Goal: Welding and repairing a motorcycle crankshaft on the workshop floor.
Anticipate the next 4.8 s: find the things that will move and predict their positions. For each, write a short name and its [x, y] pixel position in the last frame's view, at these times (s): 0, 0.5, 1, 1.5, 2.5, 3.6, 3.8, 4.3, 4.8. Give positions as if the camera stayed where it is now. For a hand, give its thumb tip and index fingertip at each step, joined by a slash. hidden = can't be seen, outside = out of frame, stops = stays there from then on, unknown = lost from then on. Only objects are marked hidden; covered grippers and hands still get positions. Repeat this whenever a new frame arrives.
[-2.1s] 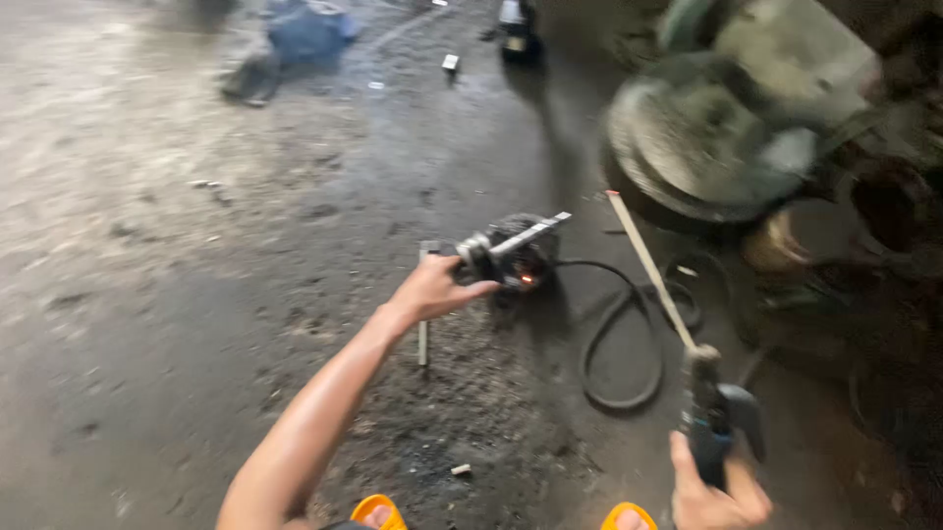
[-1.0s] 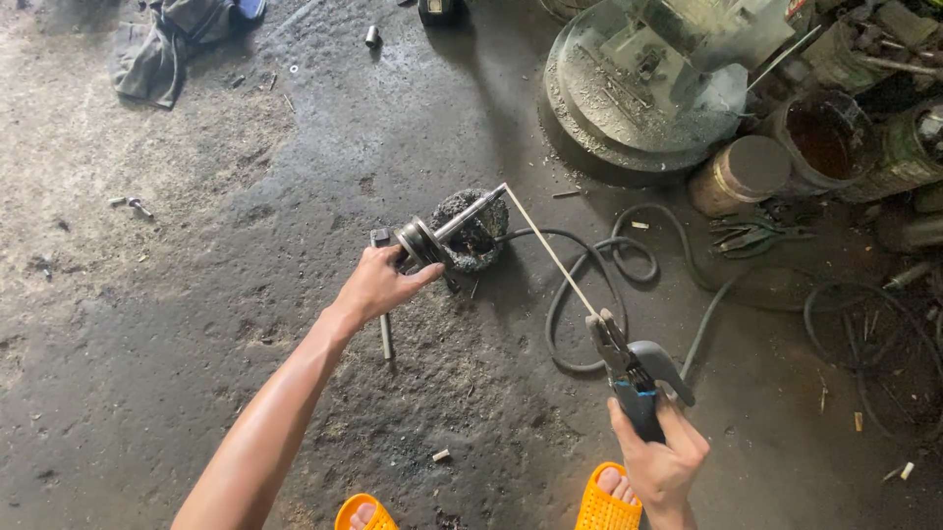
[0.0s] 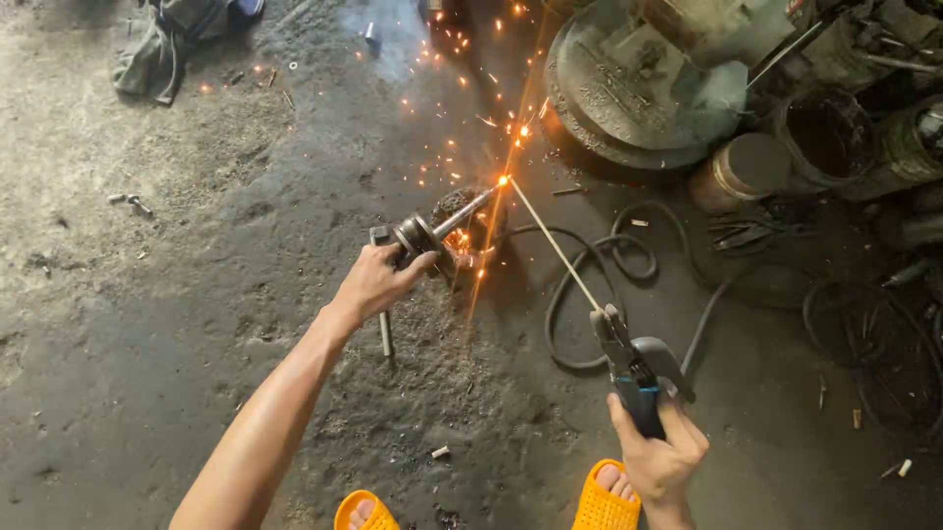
left hand: [428, 259]/[417, 273] [426, 251]/[416, 266] [437, 265]/[426, 259] [429, 249]/[417, 262] [430, 254]/[423, 273] [417, 240]/[410, 276] [414, 235]/[390, 281] [414, 234]/[389, 279] [408, 229]/[401, 273]

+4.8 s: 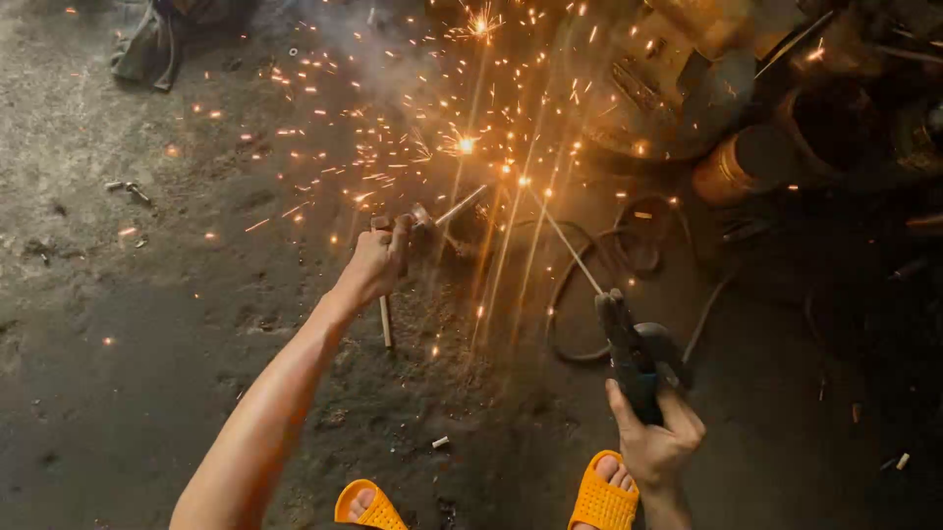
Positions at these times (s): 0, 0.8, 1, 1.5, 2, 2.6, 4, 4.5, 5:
blue-handled electrode holder with welding rod: [631, 358] [626, 353] [625, 353] [629, 354] [625, 354] [621, 351] stops
left hand: [406, 222]/[400, 266] [393, 219]/[416, 235] [399, 213]/[414, 248] [425, 247]/[423, 259] [407, 226]/[422, 261] [402, 242]/[412, 245] [395, 223]/[410, 257] [426, 241]/[418, 271] [417, 230]/[395, 268]
right hand: [615, 388]/[640, 372] [611, 383]/[645, 363] [608, 384]/[638, 363] [613, 383]/[632, 364] [610, 385]/[629, 364] [607, 382]/[631, 362] [602, 378]/[630, 356] [605, 377]/[626, 360] [602, 380]/[618, 362]

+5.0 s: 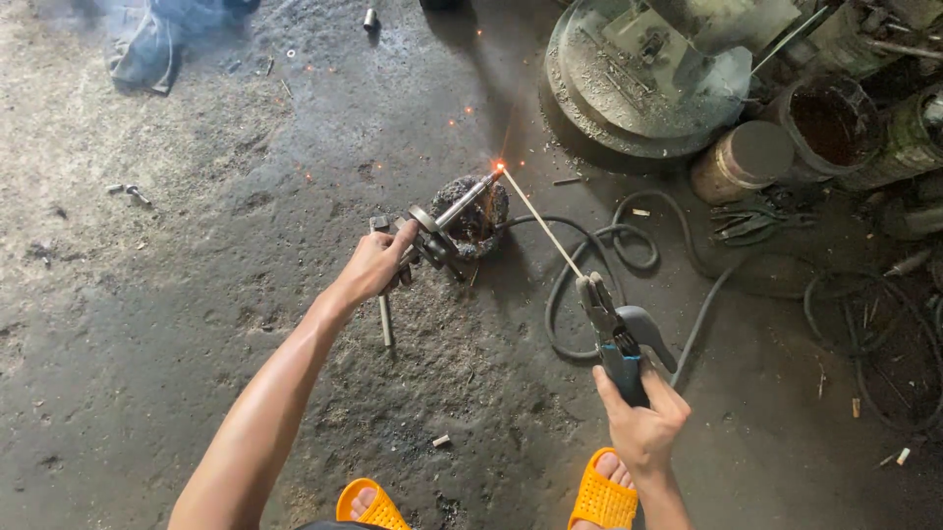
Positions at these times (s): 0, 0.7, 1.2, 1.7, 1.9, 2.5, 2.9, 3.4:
left hand: [413, 227]/[391, 265] [423, 238]/[417, 267] [412, 228]/[400, 270] [415, 230]/[418, 260] [422, 238]/[411, 267] [406, 224]/[401, 270] [382, 231]/[394, 255] [424, 237]/[409, 278]
right hand: [602, 375]/[617, 356] [605, 372]/[627, 356] [603, 373]/[619, 357] [603, 367]/[630, 377] [603, 368]/[619, 355] [598, 365]/[614, 345] [598, 360]/[618, 345] [607, 370]/[624, 355]

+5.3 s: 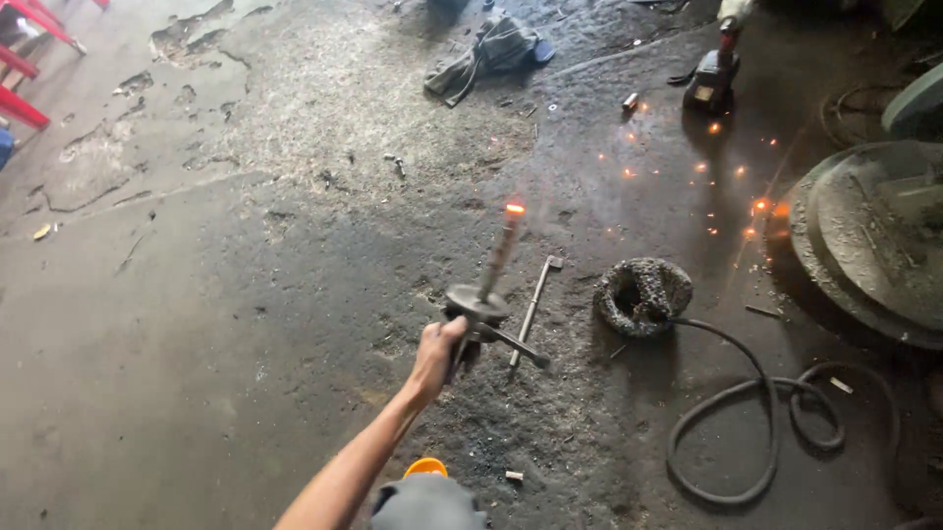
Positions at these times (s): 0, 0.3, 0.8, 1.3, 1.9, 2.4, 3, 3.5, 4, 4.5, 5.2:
steel motorcycle crankshaft: [476, 308] [434, 361] [445, 362] [461, 365] [510, 351] [523, 351] [526, 352] [517, 345] [512, 340] [520, 340] [523, 343]
L-shaped metal chipping rod: [533, 309] [533, 309] [533, 309] [533, 309] [589, 283] [553, 287] [546, 285] [560, 283] [563, 279] [555, 280] [554, 272]
left hand: [465, 320]/[476, 340] [415, 363]/[437, 380] [425, 364]/[450, 388] [439, 366]/[458, 394] [488, 343]/[512, 370] [496, 352]/[525, 371] [503, 353]/[529, 371] [503, 343]/[513, 374] [519, 337]/[504, 368] [513, 334]/[511, 364] [517, 339]/[514, 370]
right hand: [758, 528]/[760, 521] [628, 452]/[642, 443] [551, 387]/[565, 387] [549, 355]/[565, 363] [605, 307]/[612, 306] [559, 303]/[557, 297] [553, 304]/[550, 299] [565, 305]/[564, 298] [569, 304]/[565, 293] [560, 305]/[558, 297] [561, 302]/[556, 298]

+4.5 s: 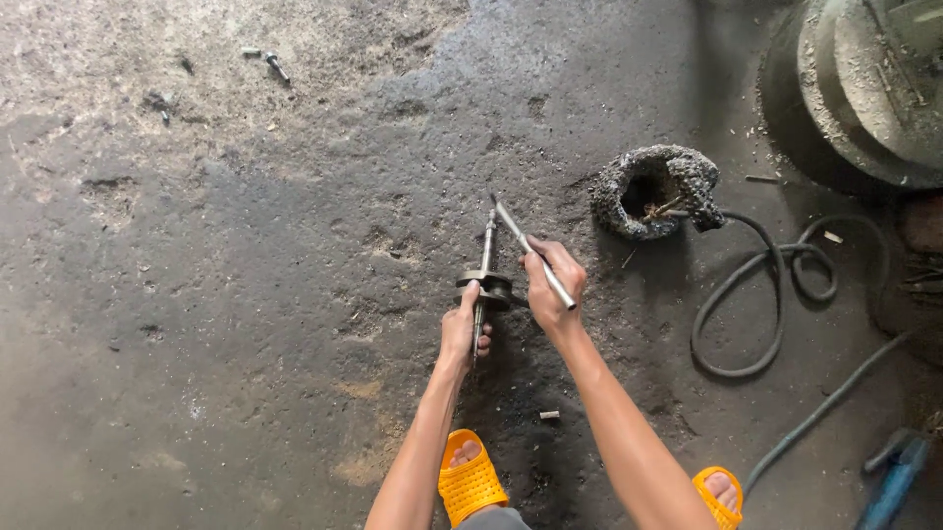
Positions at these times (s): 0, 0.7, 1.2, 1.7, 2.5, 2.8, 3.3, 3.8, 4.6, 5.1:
steel motorcycle crankshaft: [483, 287] [487, 290] [482, 293] [483, 291] [485, 288] [484, 288] [482, 289] [474, 383] [515, 239] [538, 253]
L-shaped metal chipping rod: [533, 253] [534, 252] [540, 253] [533, 256] [534, 258] [542, 255] [560, 262] [595, 348] stops
left hand: [474, 285]/[479, 317] [481, 289]/[485, 322] [499, 296]/[487, 328] [504, 297]/[485, 328] [512, 295]/[488, 320] [517, 302]/[480, 318] [508, 303]/[481, 326] [463, 434]/[470, 390] [530, 282]/[495, 269] [527, 234]/[491, 284]
right hand: [531, 251]/[525, 239] [533, 250]/[524, 243] [538, 250]/[532, 246] [531, 246]/[521, 245] [533, 252]/[525, 247] [540, 248]/[529, 251] [548, 259]/[546, 242] [649, 360]/[640, 346] outside [781, 520]/outside

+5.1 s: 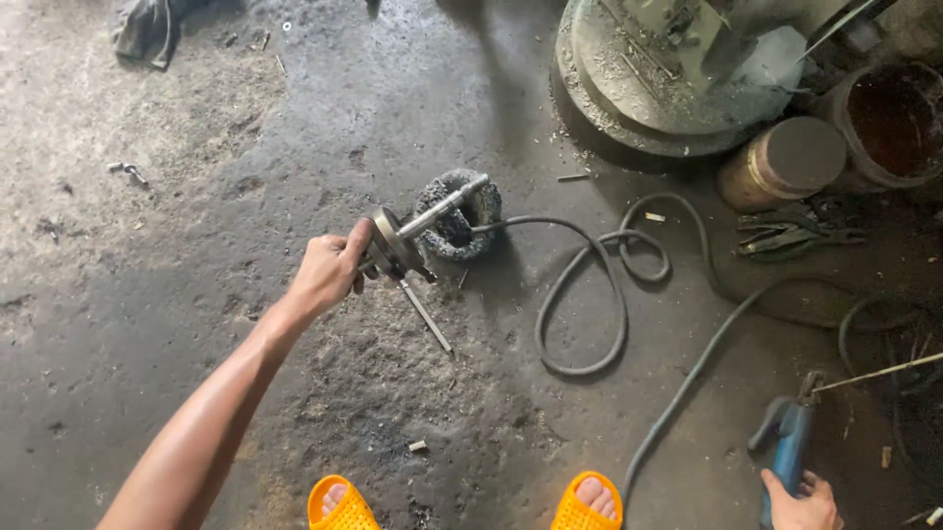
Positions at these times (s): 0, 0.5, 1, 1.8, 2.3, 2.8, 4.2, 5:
steel motorcycle crankshaft: [389, 243] [399, 247] [409, 232] [417, 212] stops
blue-handled electrode holder with welding rod: [791, 439] [886, 443] outside [621, 341] [614, 336] [613, 330] stops
left hand: [366, 227]/[362, 277] [369, 226]/[373, 275] [399, 232]/[395, 267] [427, 239]/[417, 238] [427, 240]/[408, 232] [425, 242]/[411, 233] [415, 220]/[411, 240] [412, 213]/[400, 257]
right hand: [765, 473]/[804, 480] [877, 475]/[839, 471] outside/[931, 385] [601, 374]/[622, 354] [596, 369]/[615, 351] [596, 367]/[622, 343] [595, 364]/[618, 342] [596, 361]/[614, 340]

